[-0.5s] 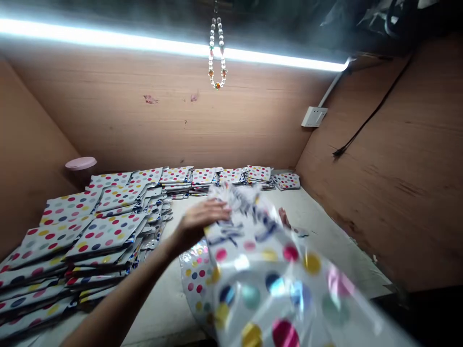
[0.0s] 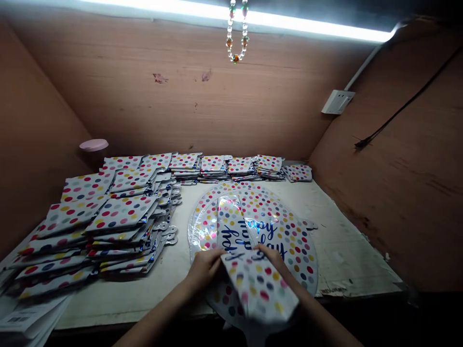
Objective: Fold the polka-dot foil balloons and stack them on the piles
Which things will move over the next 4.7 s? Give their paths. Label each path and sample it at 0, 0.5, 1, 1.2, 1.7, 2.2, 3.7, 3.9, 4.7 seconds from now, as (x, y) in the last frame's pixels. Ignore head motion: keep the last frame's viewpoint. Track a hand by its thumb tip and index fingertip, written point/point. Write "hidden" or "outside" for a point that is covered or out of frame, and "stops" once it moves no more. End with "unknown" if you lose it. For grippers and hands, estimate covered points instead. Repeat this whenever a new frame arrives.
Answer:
polka-dot foil balloon: (245, 258) (232, 234) (238, 258) (242, 243) (241, 237) (230, 236) (297, 168) stops
polka-dot foil balloon: (271, 236) (271, 236) (271, 236) (271, 236) (271, 236) (271, 236) (271, 236) (271, 236) (251, 242)
left hand: (223, 257)/(230, 256) (236, 249)/(235, 230) (224, 271)/(234, 264) (224, 249)/(225, 236) (239, 241)/(240, 225) (219, 230)/(225, 221) (244, 266)/(254, 258) unknown
right hand: (251, 258)/(248, 256) (244, 238)/(245, 228) (257, 289)/(248, 274) (250, 241)/(249, 242) (248, 220)/(251, 226) (229, 256)/(234, 225) (297, 174)/(294, 168) (284, 242)/(274, 236) (271, 297)/(270, 302)

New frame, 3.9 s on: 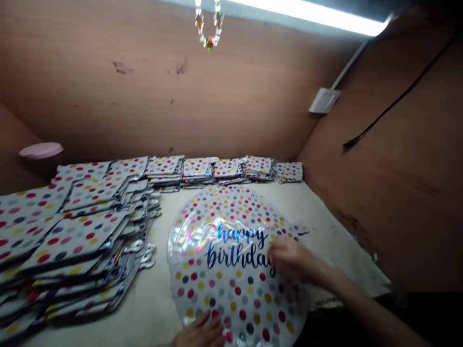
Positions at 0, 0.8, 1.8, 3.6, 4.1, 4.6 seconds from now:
polka-dot foil balloon: (237, 253) (240, 256) (239, 241) (230, 208) (233, 165) (252, 294)
right hand: (276, 257)/(265, 250) (263, 330)/(263, 335) (296, 258)/(288, 256) (267, 198)/(270, 195) (250, 235)/(250, 218) (254, 248)/(261, 225)

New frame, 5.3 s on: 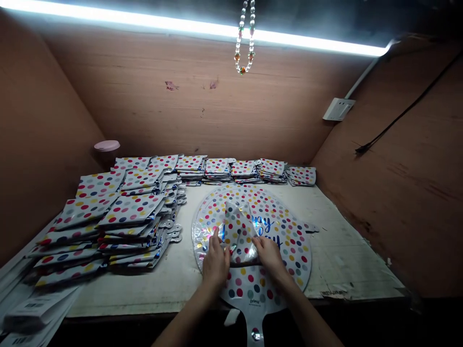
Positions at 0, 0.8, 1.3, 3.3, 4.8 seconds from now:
polka-dot foil balloon: (239, 236) (246, 257) (253, 243) (301, 173) (301, 173)
polka-dot foil balloon: (260, 241) (260, 241) (260, 241) (260, 241) (242, 222)
left hand: (225, 244)/(224, 231) (232, 277)/(245, 266) (244, 236)/(247, 227) (238, 298)/(252, 291) (236, 309)/(237, 314)
right hand: (254, 236)/(254, 247) (266, 295)/(254, 283) (258, 226)/(259, 234) (287, 254)/(275, 241) (262, 220)/(262, 224)

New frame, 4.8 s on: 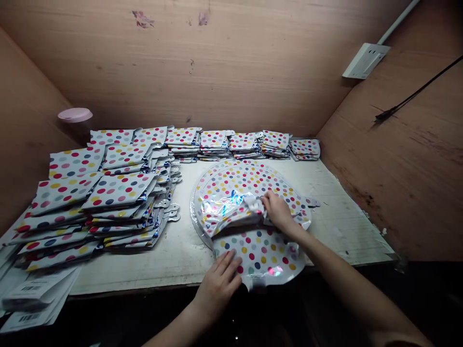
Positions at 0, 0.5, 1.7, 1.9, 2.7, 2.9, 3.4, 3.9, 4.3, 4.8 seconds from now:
polka-dot foil balloon: (242, 200) (250, 214) (248, 196) (247, 191) (242, 182) (259, 158) (267, 241) (239, 226) (226, 218) (234, 237)
left hand: (238, 282)/(239, 285) (203, 228)/(210, 226) (203, 219)/(218, 205) (202, 202)/(207, 202) (254, 193)/(254, 181) (234, 146)/(236, 147) (237, 215)/(246, 215) (218, 239)/(224, 239) (234, 231)/(235, 215) (222, 249)/(232, 239)
right hand: (263, 198)/(263, 201) (277, 244)/(274, 228) (296, 219)/(286, 211) (300, 205)/(294, 205) unknown

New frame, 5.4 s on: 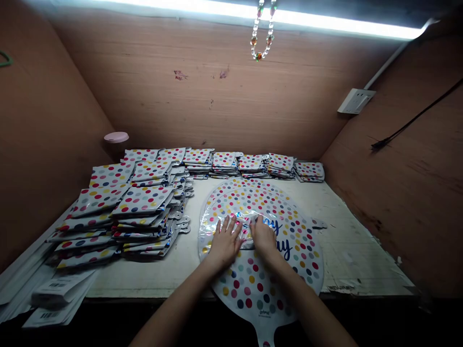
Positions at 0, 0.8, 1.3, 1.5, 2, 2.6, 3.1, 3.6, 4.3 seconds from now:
polka-dot foil balloon: (245, 233) (294, 179) (309, 167) stops
polka-dot foil balloon: (264, 251) (264, 251) (264, 251) (264, 251) (262, 235) (250, 221) (254, 235) (253, 222) (254, 220)
right hand: (252, 224)/(253, 221) (303, 189)/(293, 177) (307, 174)/(303, 161) (300, 214)/(288, 204) (288, 293)/(291, 302) (278, 216)/(276, 221) (297, 284)/(284, 265) (296, 232)/(296, 241) (305, 241)/(294, 231)

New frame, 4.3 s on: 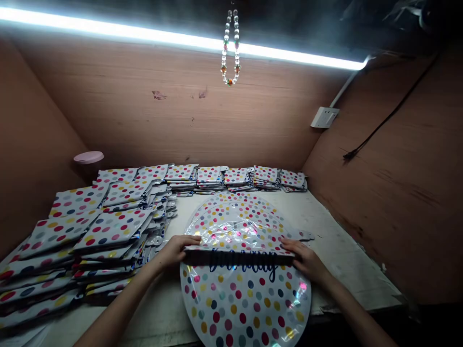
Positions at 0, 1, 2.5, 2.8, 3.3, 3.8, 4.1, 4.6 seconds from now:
polka-dot foil balloon: (240, 236) (236, 212) (243, 295) (228, 293) (222, 247) (223, 247) (231, 275) (232, 255)
left hand: (189, 251)/(202, 241) (243, 228)/(246, 214) (223, 260)/(236, 258) (220, 310)/(231, 303) (207, 257)/(202, 242) (230, 289)/(235, 243) (209, 280)/(220, 276) (222, 257)/(225, 240)

